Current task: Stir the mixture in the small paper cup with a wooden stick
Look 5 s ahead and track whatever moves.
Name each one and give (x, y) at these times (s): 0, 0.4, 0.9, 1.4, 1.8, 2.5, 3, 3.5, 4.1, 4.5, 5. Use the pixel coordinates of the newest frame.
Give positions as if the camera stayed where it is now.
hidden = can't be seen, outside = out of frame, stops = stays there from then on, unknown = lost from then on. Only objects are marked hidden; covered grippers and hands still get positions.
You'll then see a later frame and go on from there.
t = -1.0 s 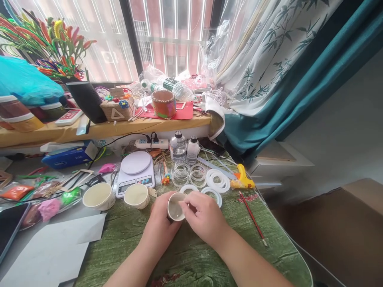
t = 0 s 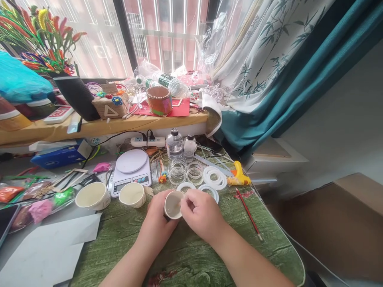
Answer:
wooden stir stick: (181, 199) (177, 209) (180, 203) (181, 199) (180, 199) (178, 209) (183, 202) (179, 199) (179, 207) stops

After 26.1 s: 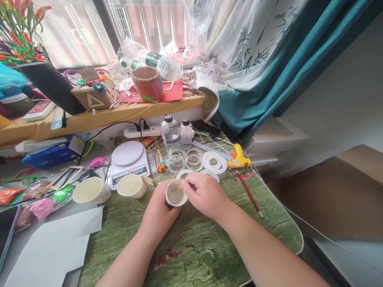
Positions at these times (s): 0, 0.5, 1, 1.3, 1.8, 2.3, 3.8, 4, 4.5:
wooden stir stick: (182, 187) (182, 190) (181, 192) (181, 186) (181, 192) (179, 186) (178, 194) (180, 192) (177, 197)

